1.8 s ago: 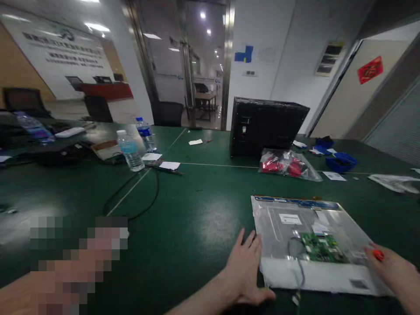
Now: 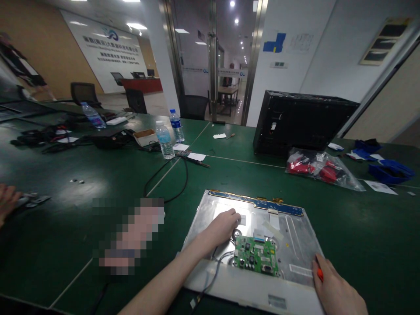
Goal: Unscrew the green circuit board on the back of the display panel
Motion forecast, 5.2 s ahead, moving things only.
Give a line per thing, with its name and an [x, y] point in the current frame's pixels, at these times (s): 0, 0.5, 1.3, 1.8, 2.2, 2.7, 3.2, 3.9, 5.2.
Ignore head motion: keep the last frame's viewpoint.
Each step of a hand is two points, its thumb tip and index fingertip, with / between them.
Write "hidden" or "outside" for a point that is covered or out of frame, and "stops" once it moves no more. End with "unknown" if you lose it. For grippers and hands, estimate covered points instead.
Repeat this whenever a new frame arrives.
orange-handled screwdriver: [322, 275] [303, 247] [307, 239] [288, 232] [289, 256] [286, 245] [288, 236] [275, 222] [268, 219]
left hand: [233, 224]/[237, 229] [233, 225]/[234, 227] [230, 224]/[233, 228] [230, 222]/[233, 227] [230, 223]/[232, 228] [230, 224]/[231, 228] [230, 225]/[233, 228] [230, 232]/[235, 233] [230, 232]/[236, 231]
right hand: [315, 266]/[314, 257] [293, 239]/[293, 231] [297, 241]/[292, 234] [283, 230]/[281, 233] [283, 259]/[278, 262] [281, 242]/[275, 243] [279, 232]/[272, 230] [264, 205]/[261, 212] [261, 206]/[260, 212]

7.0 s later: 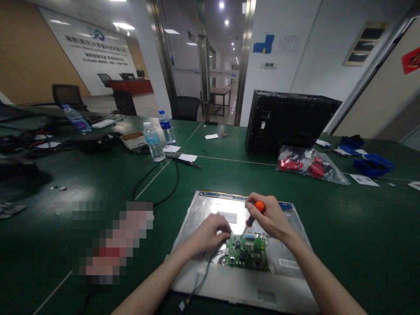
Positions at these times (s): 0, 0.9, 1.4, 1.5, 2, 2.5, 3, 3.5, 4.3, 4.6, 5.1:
orange-handled screwdriver: [253, 217] [243, 209] [242, 207] [242, 207] [235, 214] stops
right hand: [245, 206]/[248, 213] [235, 204]/[242, 210] [238, 211]/[243, 205] [238, 211]/[242, 206] [233, 222]/[233, 213] [232, 221]/[232, 212] [231, 221]/[228, 211] stops

